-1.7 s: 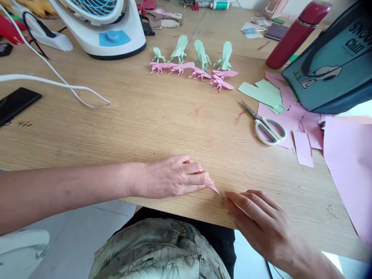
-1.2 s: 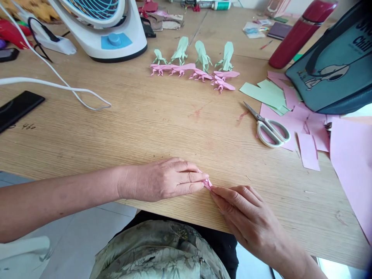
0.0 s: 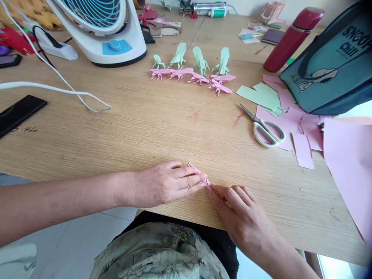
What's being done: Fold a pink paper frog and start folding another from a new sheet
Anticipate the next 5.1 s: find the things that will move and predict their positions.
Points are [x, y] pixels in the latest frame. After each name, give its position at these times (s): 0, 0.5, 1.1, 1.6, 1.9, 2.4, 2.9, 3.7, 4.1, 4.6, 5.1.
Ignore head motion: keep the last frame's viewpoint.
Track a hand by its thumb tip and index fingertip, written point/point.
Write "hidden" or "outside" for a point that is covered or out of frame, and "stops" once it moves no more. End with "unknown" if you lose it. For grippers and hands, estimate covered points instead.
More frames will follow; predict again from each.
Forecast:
folded pink paper piece: [203, 177] [201, 176] [204, 179] [201, 178] [209, 184] [222, 151] [207, 137] [208, 149] [211, 147] stops
left hand: [188, 188]/[207, 192] [189, 190]/[203, 190] [191, 190]/[207, 190] [202, 181]/[199, 173] [205, 179]/[203, 181] [231, 149]/[218, 151] [217, 138]/[205, 140] [215, 149]/[202, 150] [219, 150]/[209, 152] [219, 155]/[211, 151] [220, 146]/[209, 154]
right hand: [222, 207]/[203, 188] [216, 200]/[200, 184] [220, 206]/[203, 192] [219, 199]/[206, 186] [216, 189]/[211, 190] [220, 153]/[218, 166] [209, 135]/[210, 143] [212, 139]/[213, 142] [217, 136]/[217, 140] [216, 137]/[217, 141] [216, 140]/[216, 144]

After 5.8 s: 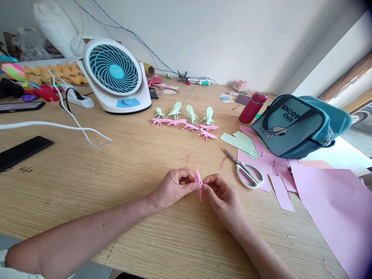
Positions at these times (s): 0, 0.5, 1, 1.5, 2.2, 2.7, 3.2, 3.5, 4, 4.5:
left hand: [204, 185]/[197, 189] [202, 185]/[201, 187] [198, 185]/[195, 193] [203, 184]/[198, 191] [196, 186]/[195, 191] [195, 187]/[197, 191] [197, 186]/[195, 191] [201, 185]/[198, 191] [199, 180]/[192, 184] [200, 184]/[196, 188]
right hand: [202, 184]/[204, 189] [202, 183]/[204, 189] [200, 185]/[201, 189] [202, 183]/[203, 191] [199, 185]/[201, 192] [199, 187]/[200, 194] [198, 187]/[199, 190] [198, 187]/[200, 191] [194, 193]/[199, 194] [194, 190]/[200, 196]

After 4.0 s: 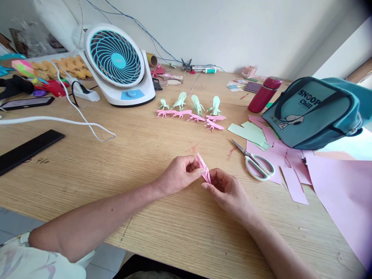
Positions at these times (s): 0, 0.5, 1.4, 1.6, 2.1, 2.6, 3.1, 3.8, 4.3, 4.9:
folded pink paper piece: [204, 169] [206, 171] [205, 169] [204, 167] [207, 174] [207, 177] [203, 168] [206, 174] stops
left hand: [206, 170]/[199, 175] [208, 175]/[203, 179] [209, 172]/[204, 177] [208, 171]/[204, 176] [208, 177]/[205, 180] [207, 176]/[204, 178] [203, 168]/[200, 172] [209, 173]/[204, 178] [212, 177]/[206, 180] [207, 171]/[203, 177]
right hand: [202, 183]/[206, 185] [201, 181]/[207, 187] [203, 181]/[210, 186] [204, 181]/[212, 186] [207, 180]/[215, 193] [208, 178]/[212, 195] [205, 182]/[207, 196] [208, 180]/[211, 181] [204, 185]/[209, 188] [203, 184]/[211, 192]

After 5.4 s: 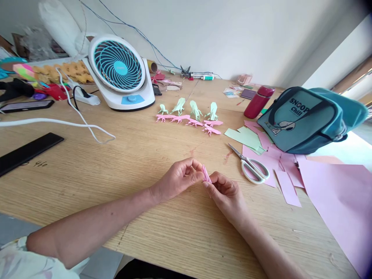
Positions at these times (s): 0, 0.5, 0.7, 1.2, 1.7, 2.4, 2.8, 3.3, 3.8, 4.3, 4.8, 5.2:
folded pink paper piece: [206, 176] [205, 185] [205, 191] [205, 192] [205, 193] [202, 181] [203, 181] [204, 186] [208, 181] [207, 188] [210, 204] [210, 202]
left hand: [206, 173]/[203, 176] [206, 185]/[206, 187] [205, 189]/[205, 192] [206, 191]/[205, 191] [206, 192]/[211, 194] [209, 181]/[203, 184] [209, 181]/[203, 185] [211, 186]/[198, 195] [211, 185]/[204, 189] [213, 190]/[205, 192] [210, 205]/[201, 207] [214, 203]/[207, 207]
right hand: [204, 184]/[208, 191] [209, 185]/[206, 183] [210, 187]/[206, 188] [211, 189]/[209, 191] [211, 189]/[212, 191] [206, 183]/[207, 182] [204, 181]/[208, 187] [205, 183]/[208, 185] [207, 181]/[212, 182] [210, 184]/[213, 188] [216, 204]/[220, 203] [218, 202]/[221, 200]

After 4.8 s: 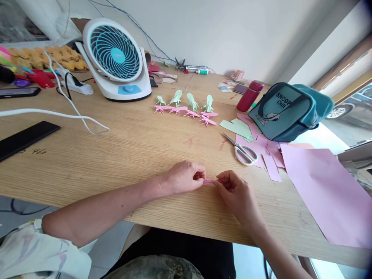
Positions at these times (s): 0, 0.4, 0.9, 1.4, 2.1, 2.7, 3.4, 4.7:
left hand: [209, 181]/[202, 184] [212, 180]/[206, 184] [200, 187]/[215, 180] [197, 187]/[210, 183] [196, 187]/[210, 183] [197, 189]/[210, 183] [200, 188]/[208, 184] [201, 188]/[211, 184]
right hand: [214, 181]/[218, 181] [216, 180]/[217, 178] [218, 178]/[220, 181] [211, 179]/[221, 186] [214, 180]/[216, 186] [212, 180]/[219, 185] [215, 181]/[215, 186] [214, 198]/[207, 189]

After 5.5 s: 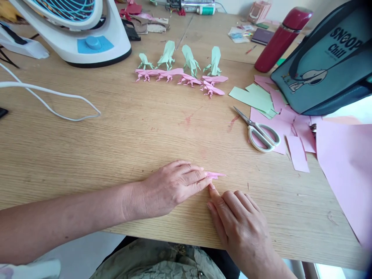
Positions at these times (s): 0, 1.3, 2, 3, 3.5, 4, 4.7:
left hand: [196, 188]/[218, 181] [198, 195]/[215, 185] [192, 193]/[214, 189] [193, 194]/[213, 185] [191, 192]/[210, 181] stops
right hand: [214, 203]/[207, 187] [218, 217]/[210, 193] [220, 223]/[209, 201] [225, 196]/[206, 184] [221, 191]/[212, 190] [222, 195]/[212, 191] [219, 200]/[208, 185]

